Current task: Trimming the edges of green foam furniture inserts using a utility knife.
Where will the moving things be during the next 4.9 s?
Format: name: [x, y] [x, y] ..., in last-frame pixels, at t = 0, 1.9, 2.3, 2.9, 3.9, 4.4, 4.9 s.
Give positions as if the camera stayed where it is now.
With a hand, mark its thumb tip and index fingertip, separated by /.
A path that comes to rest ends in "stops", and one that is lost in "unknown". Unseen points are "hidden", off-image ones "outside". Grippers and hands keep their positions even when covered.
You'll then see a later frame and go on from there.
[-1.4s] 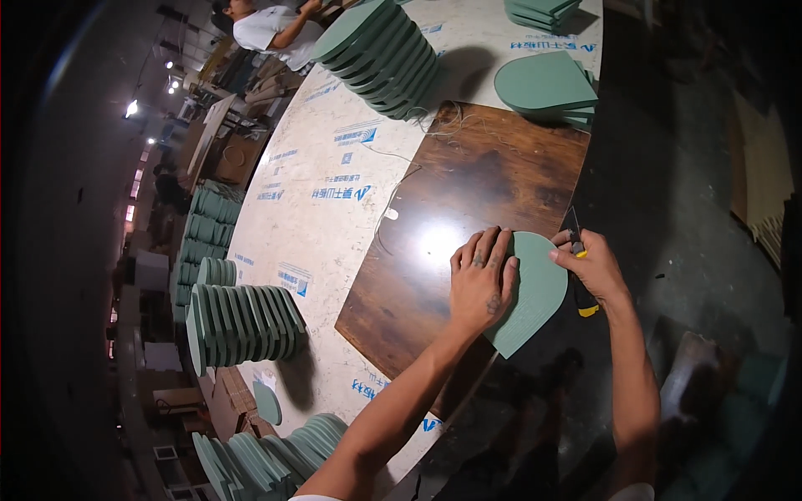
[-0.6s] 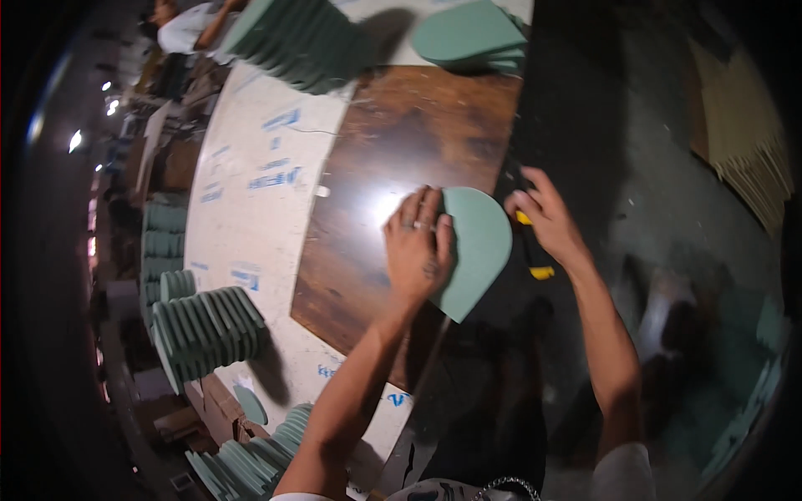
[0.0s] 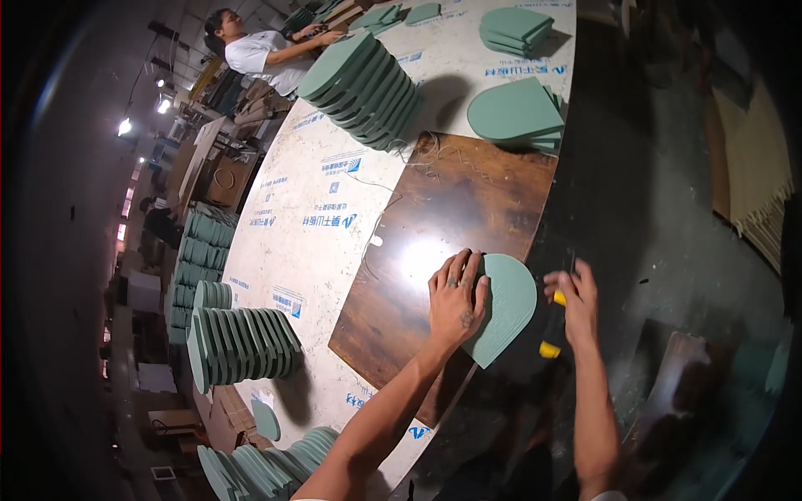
yellow and black utility knife: [558, 308] [548, 484] [565, 488] [584, 457] [549, 264] [552, 267] [559, 259]
left hand: [483, 280]/[478, 252] [475, 274]/[471, 249] [478, 273]/[472, 248] [486, 274]/[478, 249] [505, 268]/[500, 253] [492, 246]/[475, 249] [499, 240]/[476, 244]
right hand: [561, 274]/[561, 259] [552, 461]/[544, 464] [579, 459]/[564, 471] [593, 438]/[582, 446] [551, 269]/[545, 250] [555, 267]/[544, 249] [540, 260]/[516, 252]

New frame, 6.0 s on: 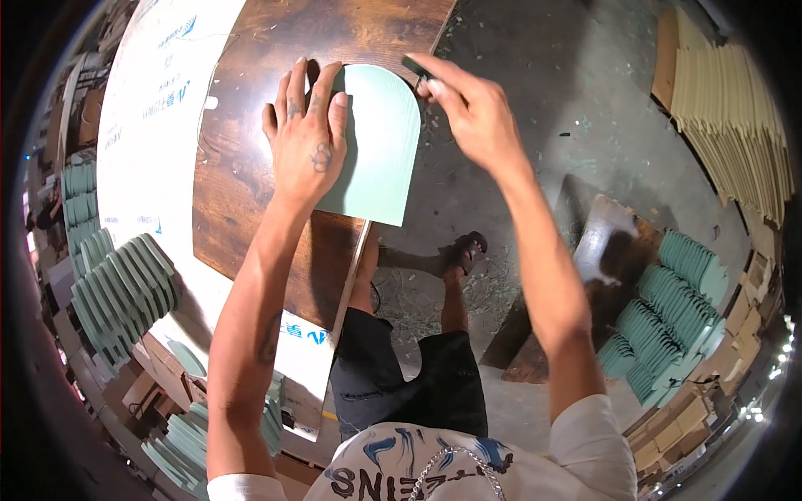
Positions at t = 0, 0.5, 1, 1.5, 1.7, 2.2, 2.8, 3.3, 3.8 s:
green arch-shaped insert: [360, 144] [364, 145] [367, 144] [369, 132] [373, 131] [367, 149] [383, 179] stops
yellow and black utility knife: [441, 93] [457, 215] [439, 261] [412, 243] [457, 201] [453, 243] [462, 133] [449, 115] [463, 173]
left hand: [343, 99]/[339, 67] [335, 95]/[332, 65] [338, 96]/[323, 68] [354, 71]/[327, 39] [339, 113]/[299, 100] [349, 109]/[289, 100] [401, 127]/[394, 98] [392, 124]/[387, 98] [388, 119]/[388, 94]
right hand: [435, 87]/[414, 57] [434, 209]/[401, 189] [412, 270]/[370, 271] [401, 241]/[390, 208] [453, 166]/[453, 135] [448, 206]/[444, 184] [456, 119]/[448, 94] [441, 109]/[429, 86] [448, 174]/[421, 154]

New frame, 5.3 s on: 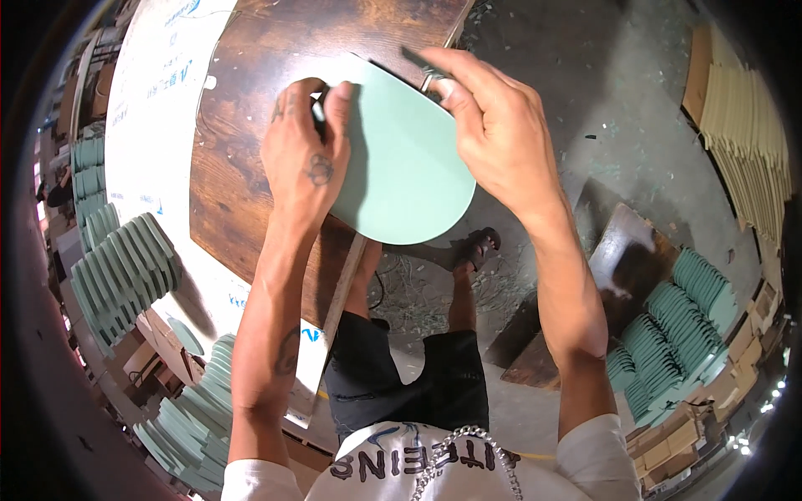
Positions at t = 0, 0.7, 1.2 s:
yellow and black utility knife: [454, 90] [500, 209] [499, 224]
left hand: [344, 87]/[324, 95] [362, 82]/[380, 58] [364, 79]/[370, 50]
right hand: [445, 89]/[429, 53] [490, 206]/[453, 185] [483, 219]/[452, 187]

